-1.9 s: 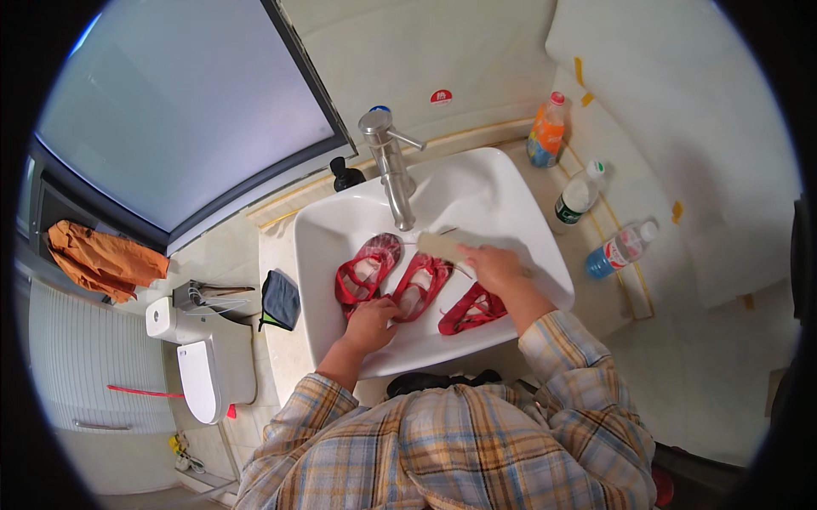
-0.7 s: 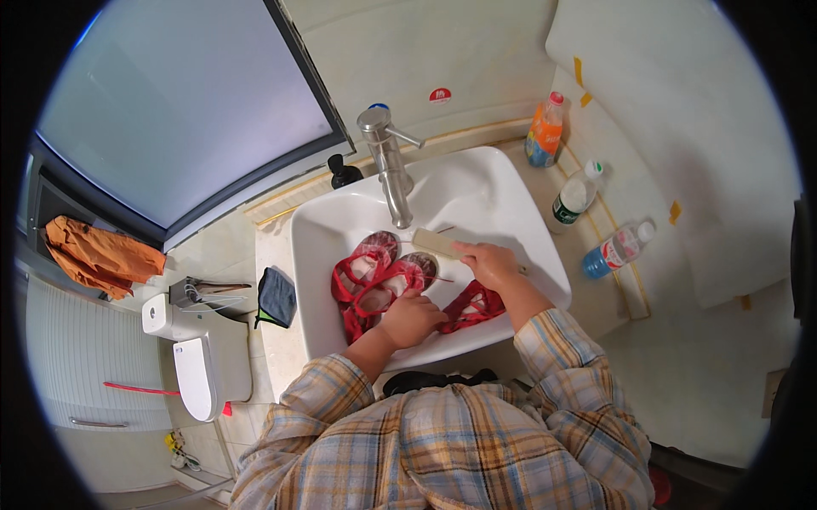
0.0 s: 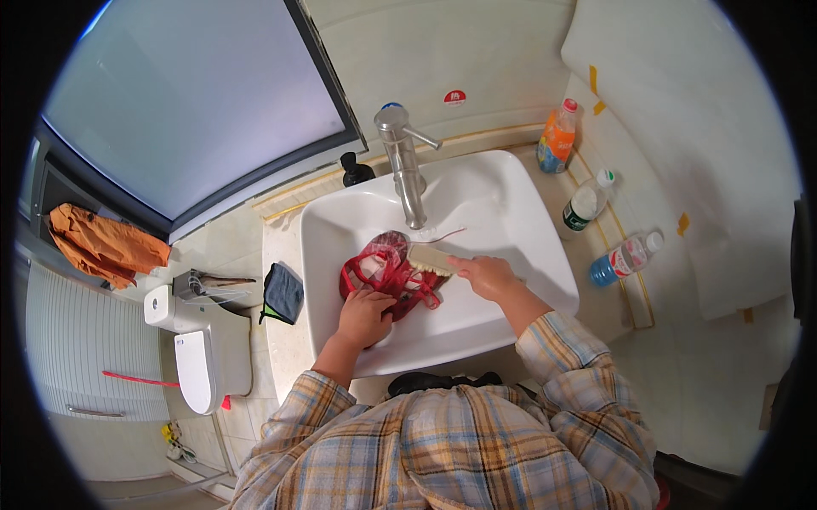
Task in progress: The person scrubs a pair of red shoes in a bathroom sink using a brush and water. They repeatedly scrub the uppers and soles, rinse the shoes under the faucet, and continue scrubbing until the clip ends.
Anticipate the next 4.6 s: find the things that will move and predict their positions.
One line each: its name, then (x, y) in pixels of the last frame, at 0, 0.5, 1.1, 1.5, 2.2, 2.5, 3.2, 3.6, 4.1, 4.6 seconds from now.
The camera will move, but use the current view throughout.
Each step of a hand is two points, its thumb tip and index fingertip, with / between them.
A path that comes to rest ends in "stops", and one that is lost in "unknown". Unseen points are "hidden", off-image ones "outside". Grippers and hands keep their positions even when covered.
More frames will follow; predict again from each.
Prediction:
beige scrubbing brush: (444, 264) (461, 249) (437, 279) (428, 273) (456, 250) (453, 257) (440, 265) (448, 257) (436, 281) (457, 265)
left hand: (387, 315)/(394, 302) (397, 322)/(398, 314) (401, 321)/(403, 305) (378, 292)/(375, 287) (377, 291)/(374, 287) (383, 301)/(383, 295) (406, 324)/(403, 311) (410, 327)/(408, 317) (421, 338)/(415, 330) (430, 338)/(423, 329)
right hand: (462, 273)/(451, 260) (476, 265)/(464, 252) (462, 282)/(449, 270) (453, 283)/(436, 272) (473, 262)/(462, 251) (472, 265)/(460, 252) (446, 281)/(435, 260) (457, 270)/(445, 250) (451, 294)/(440, 278) (464, 279)/(457, 259)

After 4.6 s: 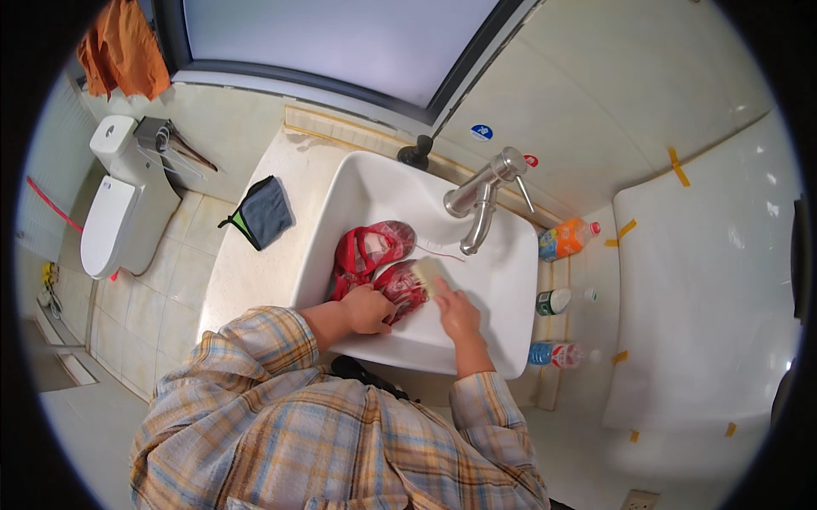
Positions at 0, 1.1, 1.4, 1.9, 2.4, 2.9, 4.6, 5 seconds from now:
beige scrubbing brush: (437, 284) (468, 283) (447, 275) (411, 289) (431, 289) (441, 284) (437, 275) (440, 274)
left hand: (386, 335)/(382, 324) (396, 248)/(405, 245) (373, 285)/(378, 279) (365, 314)/(371, 308) (360, 316)/(366, 307) (360, 316)/(365, 307) (362, 309)/(364, 304) (357, 296)/(362, 284)
right hand: (437, 299)/(439, 279) (461, 298)/(470, 280) (441, 295)/(448, 273) (420, 303)/(415, 281) (436, 305)/(435, 285) (441, 301)/(443, 281) (435, 291)/(439, 272) (434, 292)/(437, 272)

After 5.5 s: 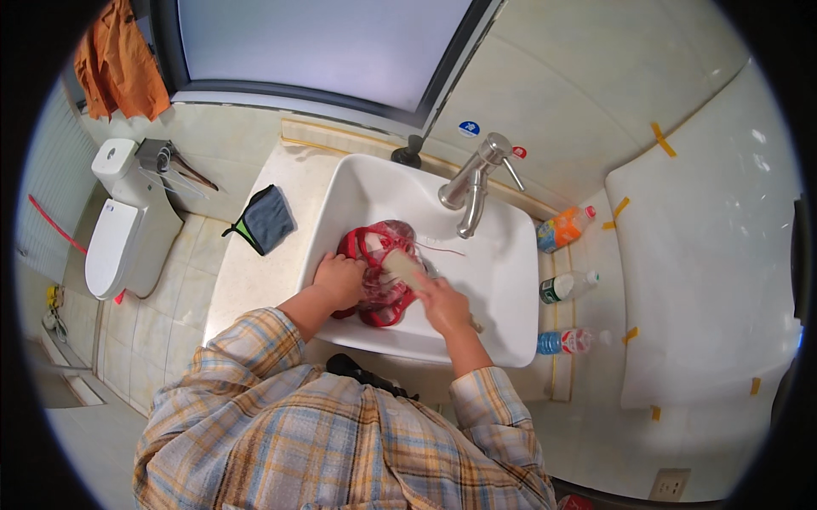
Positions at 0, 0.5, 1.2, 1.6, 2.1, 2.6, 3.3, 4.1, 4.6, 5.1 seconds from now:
beige scrubbing brush: (414, 274) (454, 260) (402, 295) (403, 291) (426, 278) (428, 274) (424, 288) (433, 271) (407, 275) (404, 298)
left hand: (361, 297)/(360, 270) (373, 265)/(378, 257) (374, 325)/(369, 317) (372, 327)/(369, 317) (366, 326)/(368, 314) (363, 325)/(368, 311) (354, 327)/(359, 316) stops
right hand: (419, 294)/(415, 273) (450, 278)/(458, 257) (413, 308)/(405, 290) (419, 301)/(412, 281) (428, 294)/(427, 276) (426, 288)/(426, 271) (425, 306)/(420, 288) (431, 287)/(428, 272) (413, 290)/(410, 275) (414, 314)/(408, 298)

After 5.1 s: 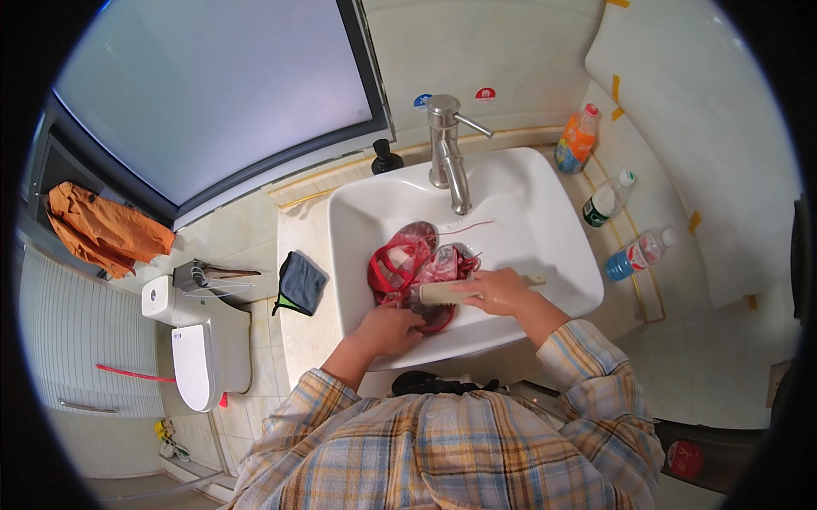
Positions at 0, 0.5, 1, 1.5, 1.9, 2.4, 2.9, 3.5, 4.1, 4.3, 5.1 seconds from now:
beige scrubbing brush: (453, 292) (462, 273) (470, 256) (461, 263) (466, 259) (471, 244) (464, 255) (449, 286) (452, 264) (436, 279) (438, 276)
red strapped shoe: (401, 258) (401, 258) (401, 258) (401, 258) (403, 253) (430, 269) (431, 284) stops
left hand: (418, 336)/(420, 325) (418, 326)/(420, 318) (417, 325)/(420, 320) (414, 313)/(417, 305) (389, 278)/(379, 266) (418, 291)/(420, 288) (439, 333)/(444, 320) (438, 340)/(434, 332) stops
right hand: (469, 302)/(457, 290) (469, 285)/(461, 268) (471, 274)/(467, 257) (467, 276)/(462, 258) (471, 271)/(466, 256) (476, 259)/(472, 241) (473, 269)/(467, 250) (457, 292)/(448, 279) (456, 275)/(450, 259) (446, 287)/(438, 274) (449, 283)/(443, 269)

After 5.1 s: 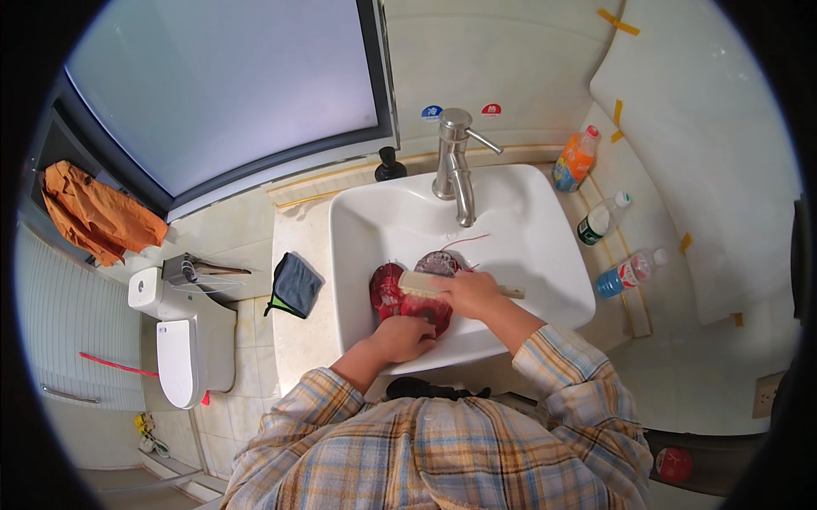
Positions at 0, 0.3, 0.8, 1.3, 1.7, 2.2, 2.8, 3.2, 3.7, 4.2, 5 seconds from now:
beige scrubbing brush: (434, 286) (451, 275) (452, 301) (473, 281) (460, 284) (434, 305) (473, 283) (477, 284) (495, 244) (467, 268) (452, 258)
red strapped shoe: (433, 291) (432, 293) (432, 285) (430, 292) (431, 292) (435, 288) (432, 293) (430, 305) (428, 252) (428, 294) (434, 293)
left hand: (432, 344)/(430, 339) (431, 345)/(429, 339) (430, 346)/(430, 337) (419, 346)/(420, 337) (415, 349)/(415, 343) (415, 350)/(416, 340) (410, 300)/(415, 293) (432, 285)/(459, 266) (417, 245)/(401, 248) (411, 327)/(414, 312) (422, 337)/(433, 325)
right hand: (444, 293)/(438, 279) (461, 288)/(455, 273) (467, 306)/(456, 291) (481, 295)/(473, 280) (467, 299)/(459, 285) (449, 312)/(439, 296) (481, 296)/(474, 279) (485, 296)/(477, 282) (499, 263)/(502, 243) (476, 279)/(470, 264) (463, 274)/(455, 256)

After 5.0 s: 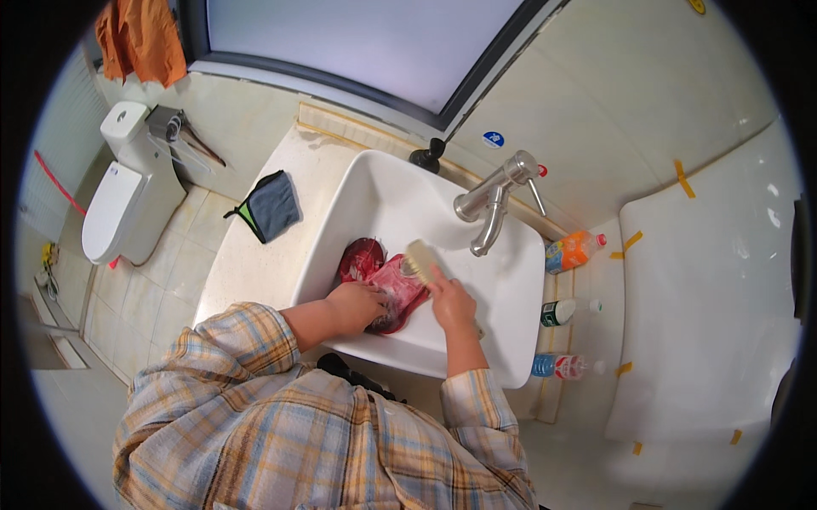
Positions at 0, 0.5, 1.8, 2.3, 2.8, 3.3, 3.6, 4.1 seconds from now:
beige scrubbing brush: (428, 268) (426, 267) (402, 286) (420, 280) (440, 264) (437, 263) (428, 276) (444, 281)
right hand: (429, 288)/(431, 268) (429, 285)/(433, 265) (405, 303)/(405, 278) (418, 292)/(424, 268) (433, 275)/(440, 256) (429, 274)/(436, 254) (424, 289)/(431, 267) (438, 297)/(449, 275)

